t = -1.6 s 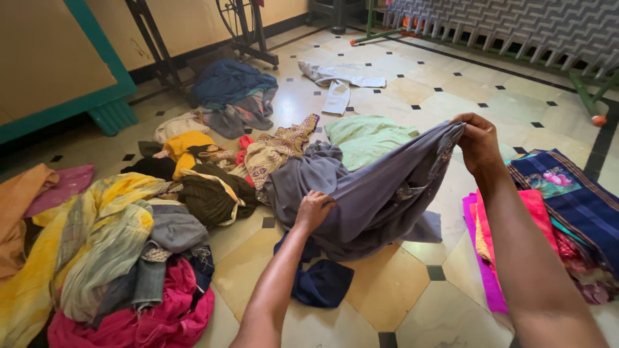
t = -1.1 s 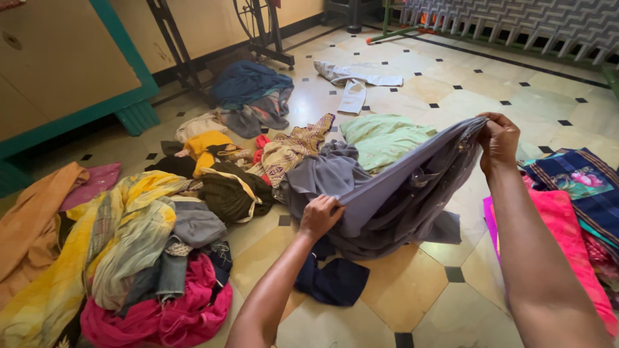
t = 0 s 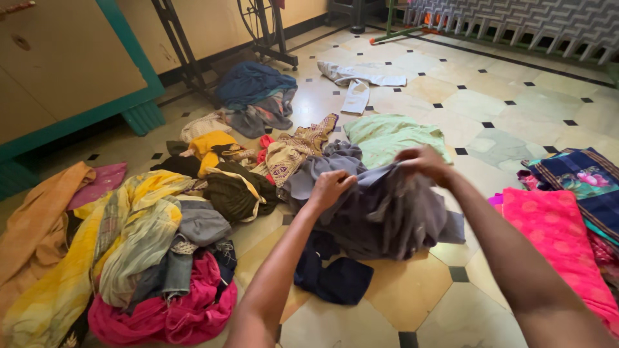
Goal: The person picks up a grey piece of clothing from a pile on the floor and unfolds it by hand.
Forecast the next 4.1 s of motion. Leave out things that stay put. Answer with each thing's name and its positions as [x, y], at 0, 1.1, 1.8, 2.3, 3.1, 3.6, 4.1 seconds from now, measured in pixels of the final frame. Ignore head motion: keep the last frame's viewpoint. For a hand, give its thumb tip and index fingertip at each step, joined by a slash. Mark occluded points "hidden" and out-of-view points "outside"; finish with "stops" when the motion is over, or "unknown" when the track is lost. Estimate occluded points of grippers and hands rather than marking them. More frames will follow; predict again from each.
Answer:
grey sequined saree: [379, 208] [373, 193] [367, 197] [350, 222] [350, 234] stops
left hand: [355, 178]/[350, 177] [315, 197]/[318, 194] [259, 160]/[265, 151] [332, 134]/[344, 126] [357, 146]/[358, 146] stops
right hand: [400, 166]/[395, 163] [431, 110]/[423, 100] [411, 147]/[398, 138] [396, 141]/[391, 140] [366, 142]/[363, 138] stops

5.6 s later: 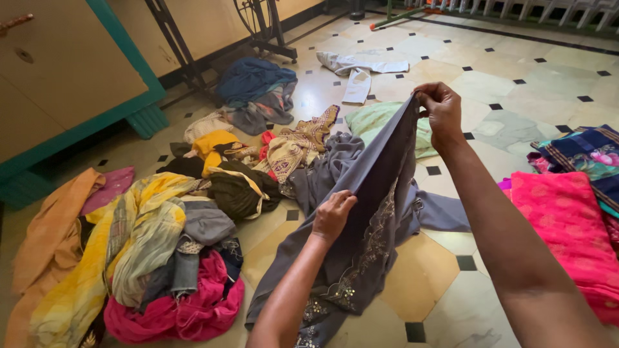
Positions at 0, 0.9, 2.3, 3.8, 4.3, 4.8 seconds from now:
grey sequined saree: [363, 217] [350, 209] stops
left hand: [349, 203]/[352, 200] [401, 228]/[372, 201] [397, 221]/[382, 208] [400, 220]/[383, 207] [386, 218]/[381, 213] [367, 222]/[363, 218]

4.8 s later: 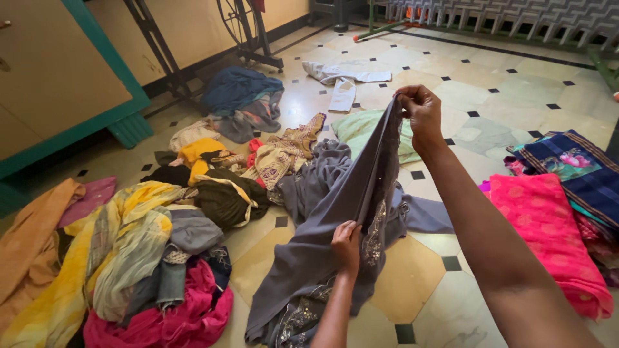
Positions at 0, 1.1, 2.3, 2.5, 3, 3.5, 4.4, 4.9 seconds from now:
grey sequined saree: [339, 215] [338, 214] [382, 154] [394, 50] [390, 108] [389, 160] [371, 141] [392, 151]
left hand: [357, 227]/[353, 223] [356, 231]/[350, 225] [326, 9]/[330, 9] outside [331, 43]/[337, 47] [356, 148]/[356, 147] [381, 150]/[381, 140] [357, 180]/[358, 177]
right hand: [401, 95]/[400, 94] [397, 90]/[396, 89] [492, 64]/[488, 64] outside [556, 12]/[553, 9] [498, 111]/[500, 108] [419, 140]/[408, 134] [485, 99]/[477, 88]

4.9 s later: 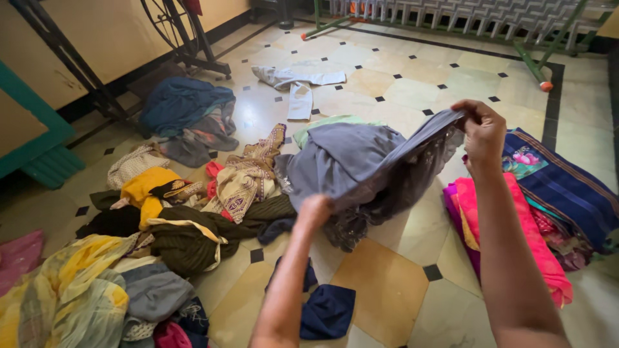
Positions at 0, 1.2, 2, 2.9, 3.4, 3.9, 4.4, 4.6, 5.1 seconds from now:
grey sequined saree: [368, 174] [378, 179] [385, 180] [382, 179] [383, 179] [385, 179] [389, 183] [393, 183] [383, 190]
left hand: [332, 204]/[333, 201] [355, 200]/[354, 190] [367, 199]/[359, 188] [365, 200]/[359, 191] [347, 192]/[346, 189] [370, 204]/[355, 194] [344, 189]/[340, 186] [332, 184]/[328, 179] [299, 168]/[300, 161]
right hand: [464, 116]/[455, 106] [490, 112]/[486, 103] [492, 112]/[489, 103] [491, 111]/[488, 104] [500, 109]/[497, 101] [495, 110]/[489, 101] [501, 109]/[496, 100] [510, 107]/[504, 99] [498, 122]/[492, 116]

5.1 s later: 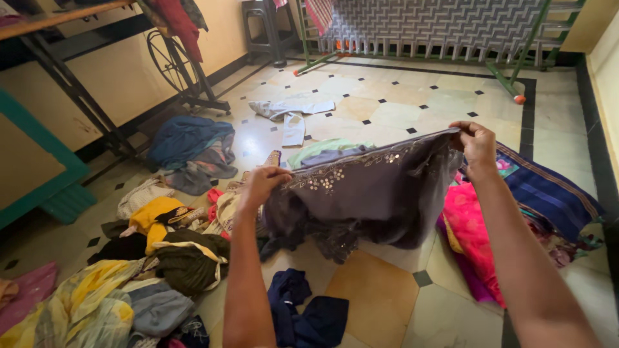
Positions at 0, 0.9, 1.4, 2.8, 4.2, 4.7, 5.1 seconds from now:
grey sequined saree: [363, 195] [353, 208] [347, 209] [358, 198] stops
left hand: [288, 179]/[289, 174] [347, 179]/[344, 176] [356, 180]/[354, 173] [332, 207]/[331, 206] [363, 228]/[344, 210] [344, 218]/[343, 213] [331, 214]/[332, 209]
right hand: [457, 131]/[451, 126] [368, 183]/[356, 181] [370, 177]/[361, 171] [410, 129]/[403, 123] [407, 132]/[399, 126] [413, 132]/[405, 124] [416, 130]/[408, 124]

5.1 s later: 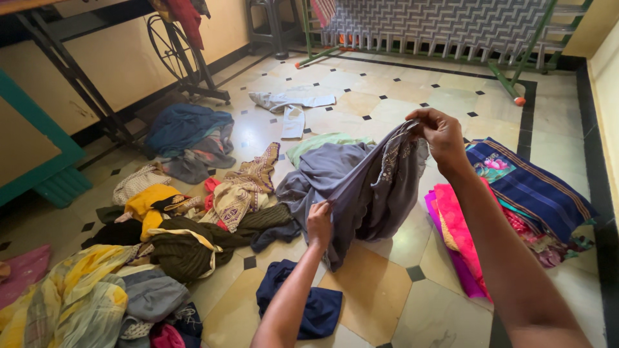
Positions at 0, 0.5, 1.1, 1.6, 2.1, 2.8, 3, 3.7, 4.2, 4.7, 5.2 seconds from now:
grey sequined saree: [360, 189] [360, 190] [356, 191] [359, 191] [352, 193] [355, 181] [349, 197] [352, 205] [349, 207] [347, 199] [351, 194]
left hand: [329, 208]/[330, 203] [334, 219]/[338, 218] [340, 216]/[339, 211] [335, 218]/[332, 216] [364, 229]/[344, 215] [274, 140]/[275, 134] [303, 194]/[306, 195] [328, 189]/[322, 189] [352, 177]/[349, 174] [347, 203]/[338, 183] [338, 208]/[338, 203]
right hand: [416, 126]/[409, 120] [415, 124]/[407, 118] [411, 127]/[403, 120] [417, 124]/[410, 116] [399, 130]/[391, 121] [444, 127]/[443, 121] [445, 157]/[437, 149] [398, 172]/[390, 168] [362, 180]/[356, 172] [375, 158]/[368, 152] [400, 139]/[396, 131]

